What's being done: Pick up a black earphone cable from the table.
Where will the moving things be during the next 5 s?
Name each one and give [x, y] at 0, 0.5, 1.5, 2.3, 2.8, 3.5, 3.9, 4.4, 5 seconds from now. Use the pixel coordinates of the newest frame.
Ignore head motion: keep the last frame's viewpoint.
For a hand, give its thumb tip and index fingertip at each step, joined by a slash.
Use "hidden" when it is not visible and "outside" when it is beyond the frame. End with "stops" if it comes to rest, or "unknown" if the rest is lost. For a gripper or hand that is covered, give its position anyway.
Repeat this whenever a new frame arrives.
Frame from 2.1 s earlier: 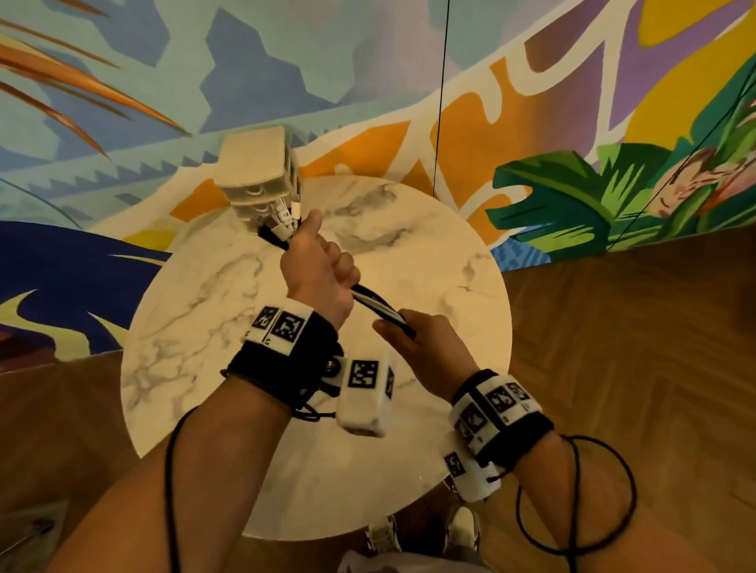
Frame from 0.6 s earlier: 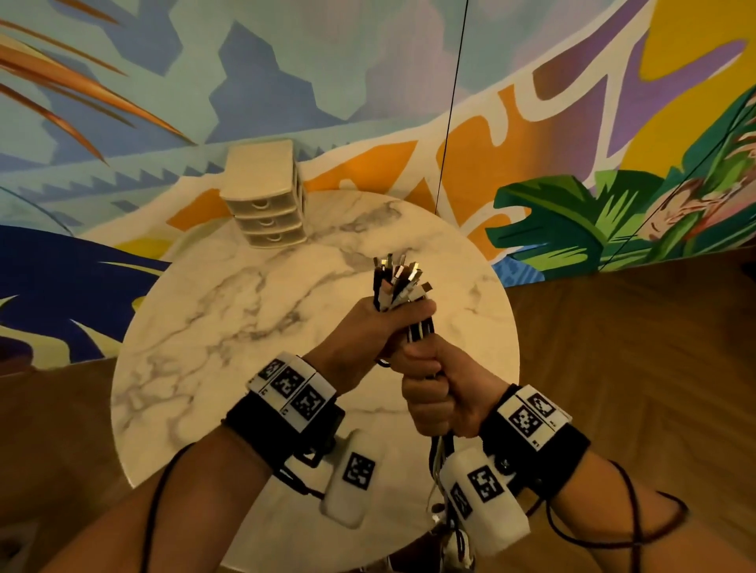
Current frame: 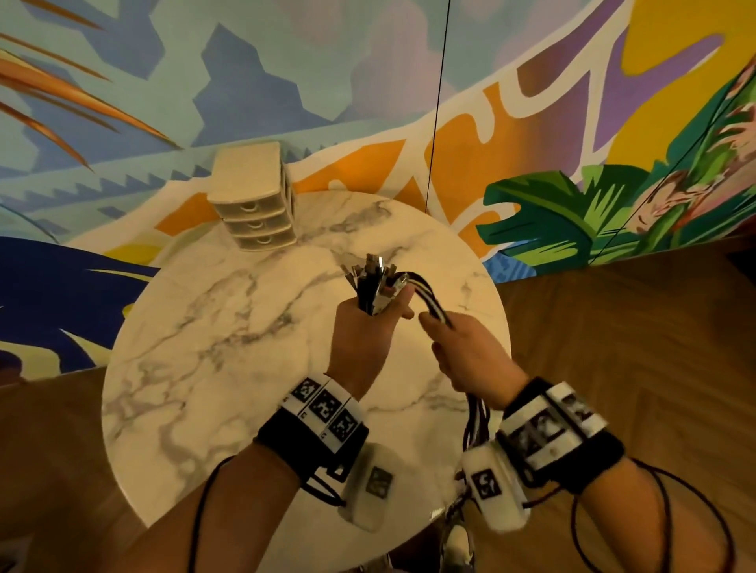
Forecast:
bundle of black and white cables: [396, 289] [397, 293] [384, 286] [407, 298] [413, 284] [378, 275] [415, 318] [422, 341] [378, 265]
left hand: [405, 286]/[410, 303] [430, 290]/[435, 296] [387, 259]/[379, 295] [435, 280]/[404, 312] [421, 249]/[412, 281] [375, 238]/[369, 281] [451, 318]/[397, 342] [431, 377]/[402, 378] [395, 283]/[380, 289]
right hand: [420, 312]/[436, 339] [408, 301]/[424, 328] [397, 367]/[426, 375] [499, 353]/[505, 361] [440, 385]/[459, 336] [428, 354]/[462, 378] [437, 345]/[470, 372] [426, 305]/[459, 334] [405, 245]/[422, 273]

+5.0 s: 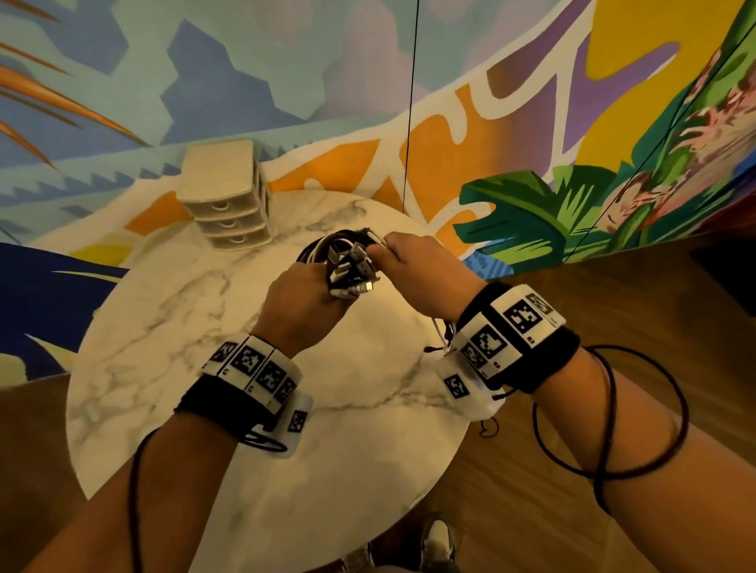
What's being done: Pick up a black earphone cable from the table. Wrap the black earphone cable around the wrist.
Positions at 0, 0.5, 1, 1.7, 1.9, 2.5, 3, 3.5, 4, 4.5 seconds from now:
bundle of black and white cables: [343, 262] [339, 256] [347, 276] [343, 280] [349, 264] [410, 320] [388, 339] [370, 293] [372, 289] [361, 295]
left hand: [360, 280]/[347, 286] [355, 260]/[361, 289] [362, 267]/[374, 287] [351, 246]/[367, 245] [356, 227]/[379, 231] [429, 362]/[447, 340] [413, 364]/[396, 369] [392, 307]/[393, 303] [390, 293]/[394, 300] [380, 312]/[383, 314]
right hand: [367, 241]/[386, 270] [368, 261]/[360, 272] [362, 280]/[364, 268] [332, 339]/[340, 343] [345, 380]/[369, 400] [424, 329]/[430, 329] [403, 334]/[418, 335] [399, 285]/[408, 312] [407, 285]/[398, 305] [381, 293]/[356, 310]

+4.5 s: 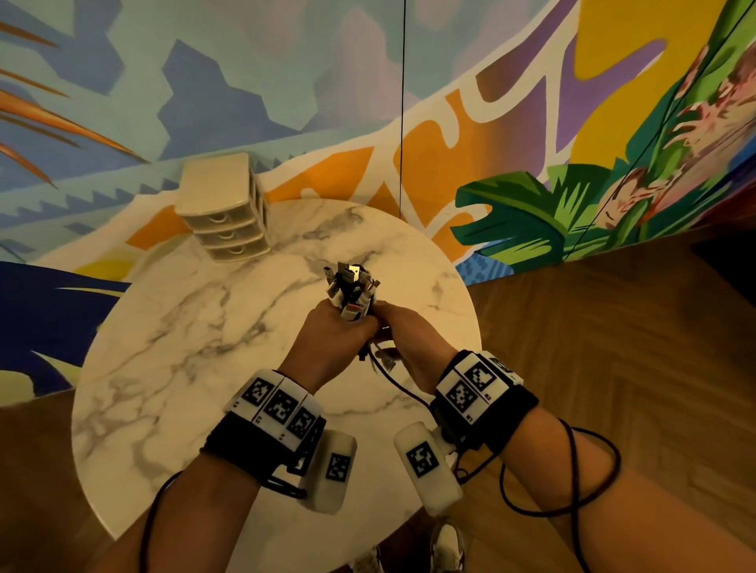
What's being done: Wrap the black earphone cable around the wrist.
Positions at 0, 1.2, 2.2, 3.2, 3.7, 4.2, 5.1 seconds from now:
bundle of black and white cables: [356, 301] [347, 305] [329, 288] [321, 254] [323, 264] [327, 286] [336, 321]
left hand: [374, 317]/[378, 319] [345, 311]/[352, 301] [330, 296]/[335, 304] [331, 250]/[335, 261] [328, 266]/[331, 274] [323, 300]/[328, 315] [330, 334]/[338, 334]
right hand: [375, 299]/[351, 316] [352, 331]/[351, 300] [401, 403]/[406, 388] [351, 326]/[347, 326] [336, 350]/[334, 335] [387, 338]/[384, 336] [369, 255]/[350, 254]

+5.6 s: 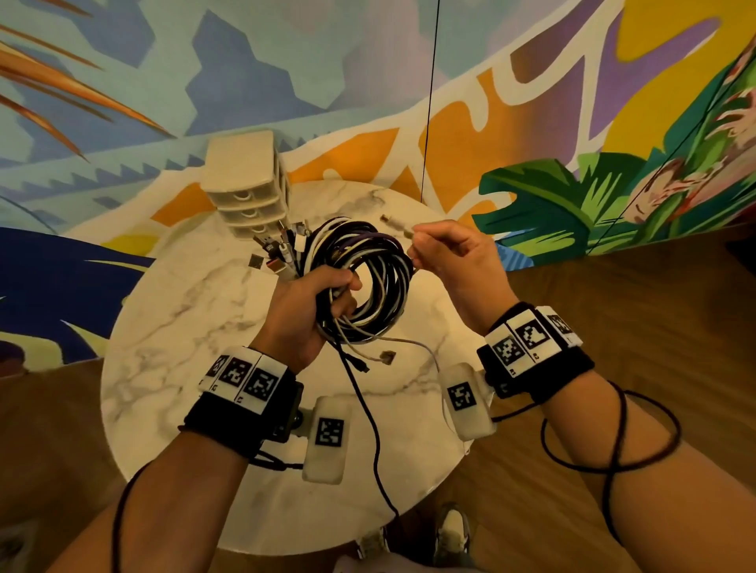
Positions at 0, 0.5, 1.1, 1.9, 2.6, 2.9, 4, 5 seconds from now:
bundle of black and white cables: [354, 279] [360, 277] [375, 279] [385, 310] [368, 289] [347, 263] [390, 306] [352, 264]
left hand: [347, 276]/[352, 281] [359, 275]/[362, 270] [374, 277]/[377, 274] [388, 313]/[397, 309] [366, 288]/[371, 291] [347, 266]/[349, 267] [393, 327]/[406, 306] [369, 270]/[375, 277]
right hand: [415, 242]/[410, 235] [378, 270]/[380, 271] [379, 260]/[390, 228] [396, 235]/[383, 228] [386, 283]/[384, 251] [398, 305]/[400, 312] [431, 284]/[456, 294] [377, 253]/[383, 297]

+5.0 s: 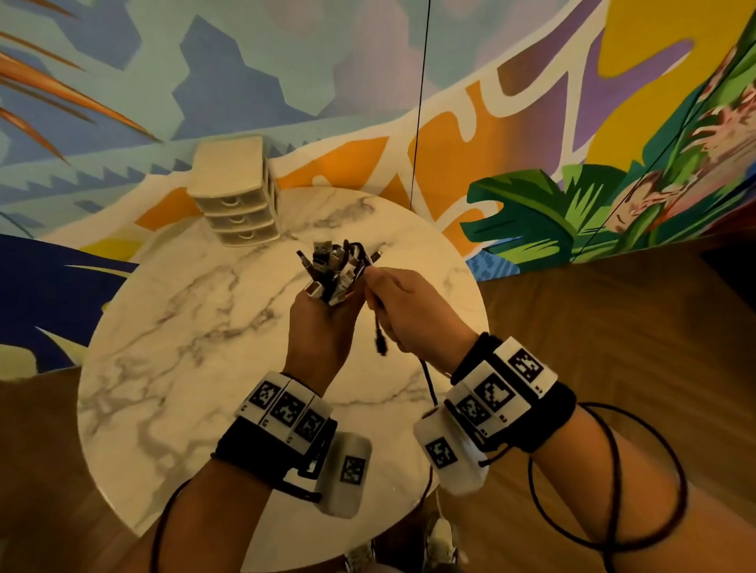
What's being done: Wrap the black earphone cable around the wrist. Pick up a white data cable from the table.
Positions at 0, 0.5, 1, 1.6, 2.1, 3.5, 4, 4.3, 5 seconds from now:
bundle of black and white cables: [343, 274] [357, 283] [355, 287] [337, 272] [351, 285] [372, 325] [345, 297] [344, 303] [336, 303]
left hand: [360, 279]/[366, 287] [356, 275]/[363, 280] [363, 277]/[361, 279] [340, 272]/[338, 265] [351, 278]/[363, 275] [365, 354]/[385, 331] [374, 308]/[373, 313] [345, 278]/[363, 281] [324, 294]/[337, 287]
right hand: [368, 264]/[374, 308] [345, 331]/[355, 364] [338, 349]/[348, 359] [439, 294]/[417, 304] [363, 311]/[351, 309] [400, 299]/[416, 317] [367, 276]/[383, 306] [346, 301]/[358, 334] [375, 377]/[400, 387]

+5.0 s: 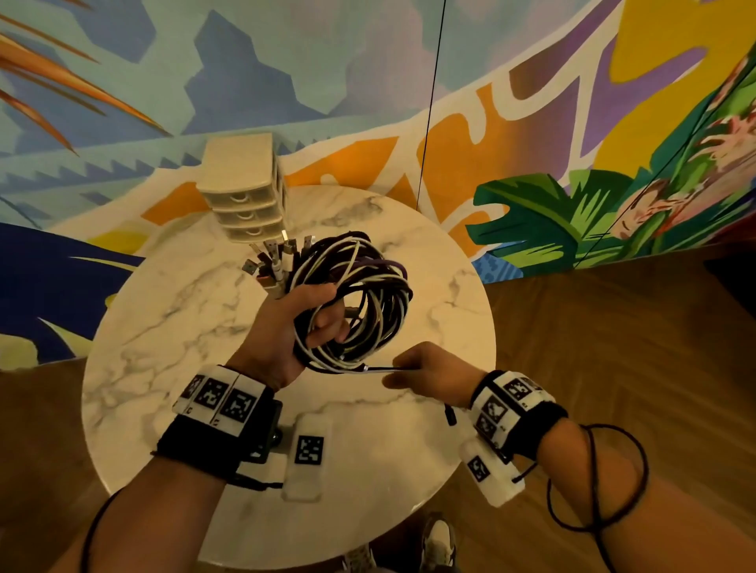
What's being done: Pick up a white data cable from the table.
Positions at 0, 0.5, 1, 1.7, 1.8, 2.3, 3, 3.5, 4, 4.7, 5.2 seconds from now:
bundle of black and white cables: [348, 301] [351, 315] [350, 323] [353, 319] [354, 320] [339, 327] [313, 326] [326, 310] [365, 299] [373, 299] [376, 303]
left hand: [339, 292]/[351, 285] [339, 311]/[359, 302] [334, 314]/[353, 307] [335, 306]/[352, 301] [336, 307]/[355, 302] [320, 316]/[346, 311] [290, 315]/[304, 308] [306, 295]/[327, 281] [349, 282]/[365, 268] [362, 281]/[375, 267] [365, 282]/[380, 269]
right hand: [384, 376]/[410, 387] [396, 325]/[390, 339] [410, 288]/[367, 311] [371, 306]/[368, 310] [374, 310]/[364, 319] [354, 307]/[329, 326] [310, 324]/[309, 334] [334, 313]/[332, 328] [361, 290]/[357, 309] [378, 287]/[371, 299] [378, 292]/[376, 298]

